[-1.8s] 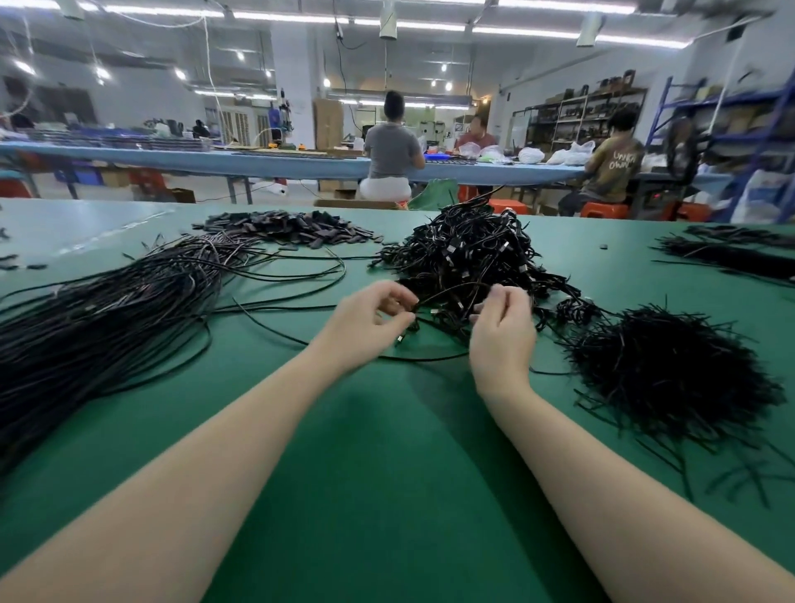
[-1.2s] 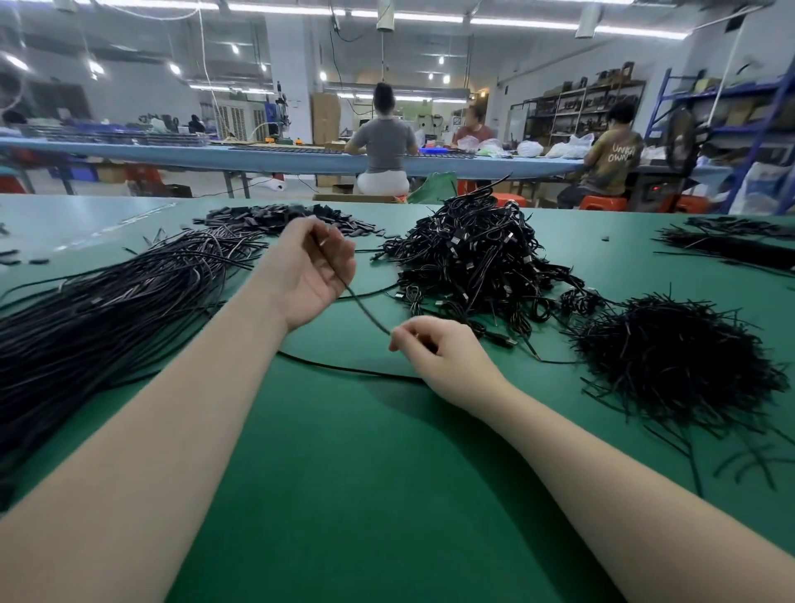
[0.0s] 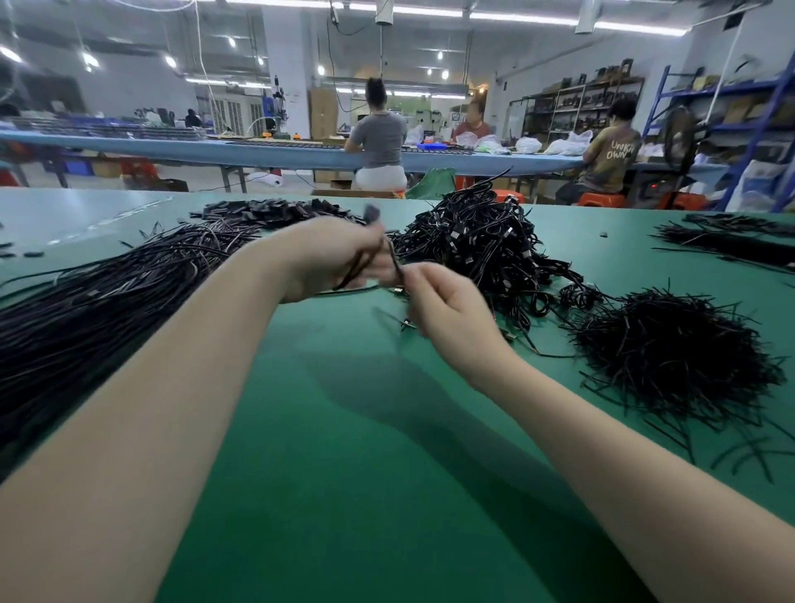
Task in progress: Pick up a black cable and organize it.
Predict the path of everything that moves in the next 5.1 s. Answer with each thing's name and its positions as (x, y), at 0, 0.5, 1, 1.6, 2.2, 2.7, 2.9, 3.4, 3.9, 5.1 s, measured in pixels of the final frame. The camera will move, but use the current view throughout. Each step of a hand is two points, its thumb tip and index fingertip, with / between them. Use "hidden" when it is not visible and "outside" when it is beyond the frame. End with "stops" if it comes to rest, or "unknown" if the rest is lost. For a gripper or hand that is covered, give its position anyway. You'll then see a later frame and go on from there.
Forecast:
black USB cable: (370, 259) (393, 285) (395, 274) (409, 303) (422, 291) (439, 328) (410, 310) (388, 288) (410, 289) (412, 284)
black twist tie: (549, 354) (549, 354) (549, 354) (549, 354) (549, 354) (549, 354) (549, 354) (543, 352) (439, 301) (420, 284)
left hand: (389, 221)/(400, 254) (417, 262)/(423, 302) (387, 234)/(389, 234) (407, 260)/(422, 270) (400, 267)/(396, 279) (419, 341)/(407, 335) (405, 308)/(387, 321) (391, 293)/(374, 324) (416, 301)/(404, 324) (416, 287)/(412, 317)
right hand: (403, 268)/(389, 294) (447, 252)/(441, 285) (415, 299)/(397, 312) (417, 289)/(401, 309) (434, 302)/(445, 326) (429, 333)/(455, 342) (491, 305)/(500, 275) (541, 355)/(551, 353) (435, 280)/(433, 277) (423, 297)/(426, 300)

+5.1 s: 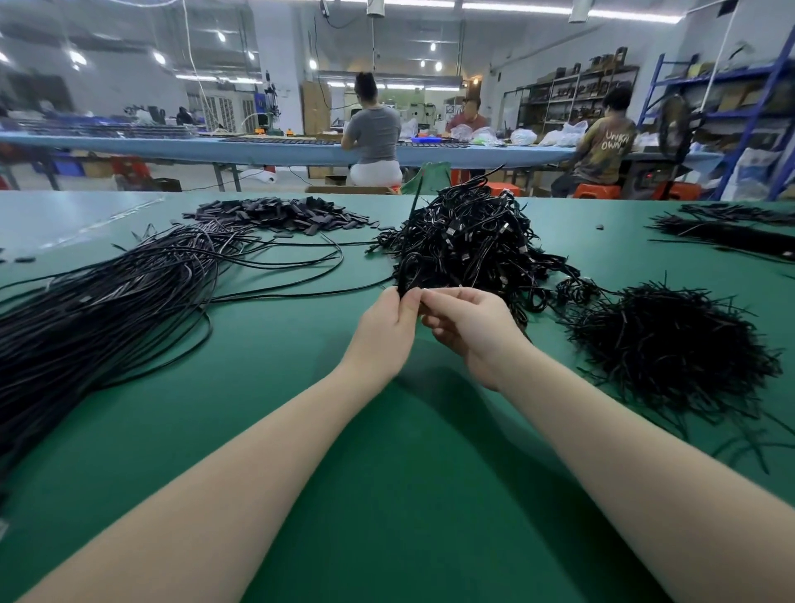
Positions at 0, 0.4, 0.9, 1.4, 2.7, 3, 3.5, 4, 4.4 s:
black USB cable: (409, 283) (411, 317) (417, 284) (429, 303) (413, 300) (416, 301) (429, 310) (417, 295) (470, 186)
black twist tie: (416, 286) (425, 272) (407, 303) (407, 245) (396, 335) (367, 294) (433, 292) (424, 297) hidden
left hand: (413, 287)/(410, 316) (422, 287)/(421, 322) (414, 239)/(444, 266) (436, 279)/(432, 302) (421, 274)/(410, 277) (413, 297)/(412, 295) (432, 288)/(433, 300) (418, 298)/(416, 300) (380, 313)/(392, 310)
right hand: (420, 297)/(423, 300) (439, 300)/(437, 302) (437, 276)/(441, 280) (441, 279)/(440, 286) (436, 296)/(429, 290) (438, 301)/(441, 301) (445, 296)/(441, 294) (441, 301)/(442, 298) (507, 174)/(492, 151)

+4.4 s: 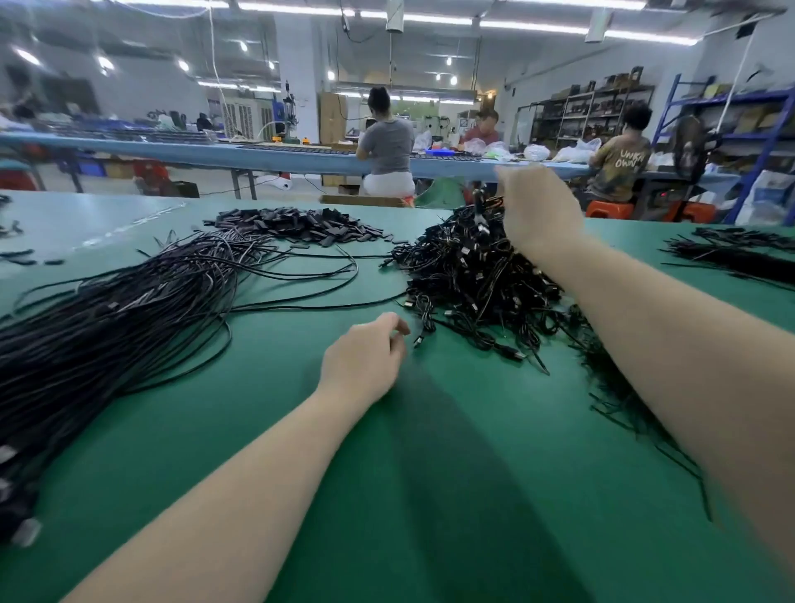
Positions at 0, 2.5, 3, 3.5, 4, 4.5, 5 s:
black USB cable: hidden hidden (456, 180) (462, 324) (400, 320) (403, 297) (389, 297)
right hand: (524, 199)/(509, 176) (428, 352)/(417, 345) (457, 291)/(476, 256) (530, 292)/(519, 307) (410, 332)/(401, 353) (444, 271)/(425, 297) (428, 269)/(445, 302)

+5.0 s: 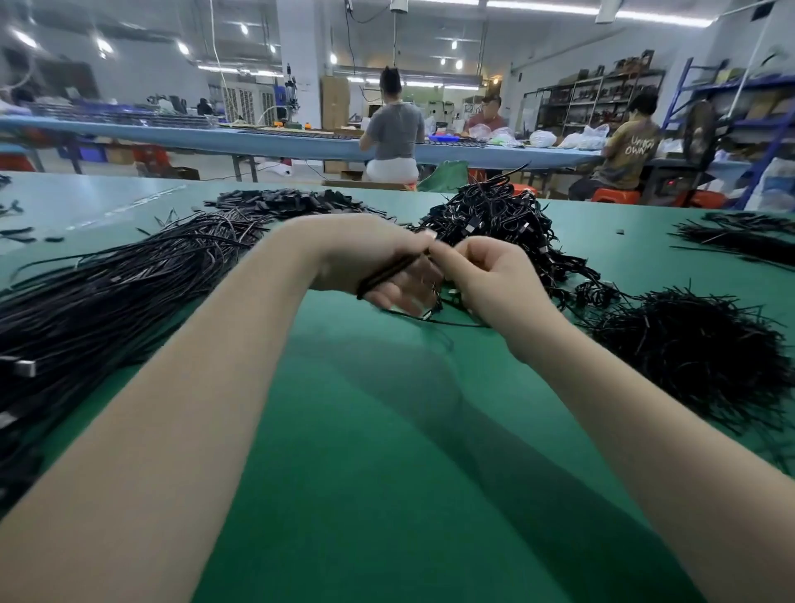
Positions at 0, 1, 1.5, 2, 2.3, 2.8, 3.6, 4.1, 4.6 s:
black USB cable: (395, 270) (408, 265) (429, 304) (438, 305) (458, 288) (460, 318) (411, 282) stops
black twist tie: hidden hidden hidden hidden hidden hidden (608, 390) (588, 347) (559, 313)
left hand: (435, 237)/(436, 289) (413, 210)/(418, 215) (432, 264)/(457, 277) (448, 264)/(467, 290) (455, 268)/(452, 303) (438, 325)/(433, 324) (413, 287)/(398, 318) stops
right hand: (435, 241)/(452, 275) (442, 284)/(420, 301) (439, 299)/(424, 306) (410, 305)/(410, 315) (454, 307)/(460, 337) (462, 322)/(476, 334) (591, 384)/(603, 379) (577, 334)/(575, 333) (562, 313)/(556, 314)

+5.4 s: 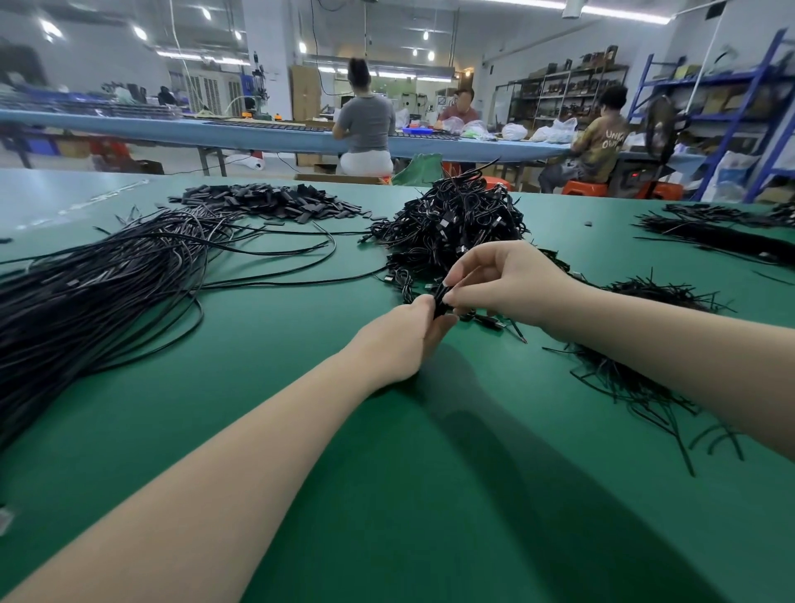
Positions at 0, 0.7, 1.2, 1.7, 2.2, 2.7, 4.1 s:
black USB cable: (441, 302) (456, 315) (444, 265) (407, 277) (414, 291) (408, 316) (414, 290)
black twist tie: (446, 292) (449, 301) (448, 278) (415, 267) (424, 272) (432, 285) (423, 287)
left hand: (451, 312)/(423, 324) (454, 318)/(433, 324) (448, 281)/(442, 290) (415, 273)/(421, 282) (426, 280)/(427, 293) (430, 280)/(418, 312) (418, 289)/(420, 283)
right hand: (449, 301)/(448, 290) (463, 289)/(450, 298) (445, 280)/(461, 260) (418, 290)/(415, 289) (422, 297)/(426, 308) (443, 295)/(450, 302) (437, 289)/(440, 294)

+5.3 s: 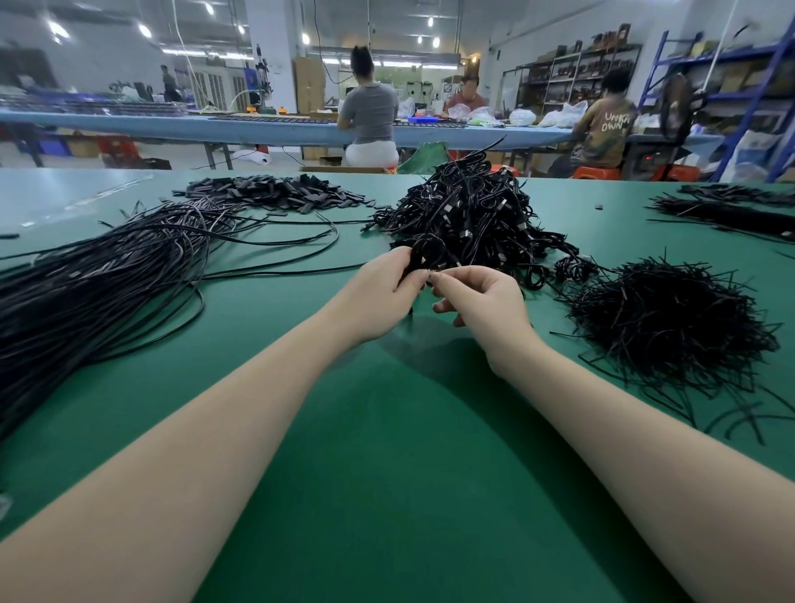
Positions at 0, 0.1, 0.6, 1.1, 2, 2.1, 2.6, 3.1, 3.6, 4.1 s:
black USB cable: (421, 259) (421, 259) (413, 266) (415, 270) (408, 290) (397, 292) (420, 267) (419, 278) (426, 277) (404, 295)
left hand: (423, 268)/(413, 279) (423, 269)/(410, 282) (416, 271)/(397, 286) (425, 274)/(417, 293) (421, 270)/(417, 265) (415, 273)/(413, 273) (426, 273)/(434, 270) (418, 262)/(430, 261) (430, 283)/(436, 266) (416, 267)/(416, 265)
right hand: (432, 275)/(431, 282) (432, 276)/(433, 284) (434, 273)/(438, 287) (439, 270)/(439, 277) (433, 284)/(439, 287) (431, 284)/(435, 288) (432, 279)/(437, 285) (438, 283)/(439, 286) (438, 278)/(440, 283) (428, 290)/(428, 290)

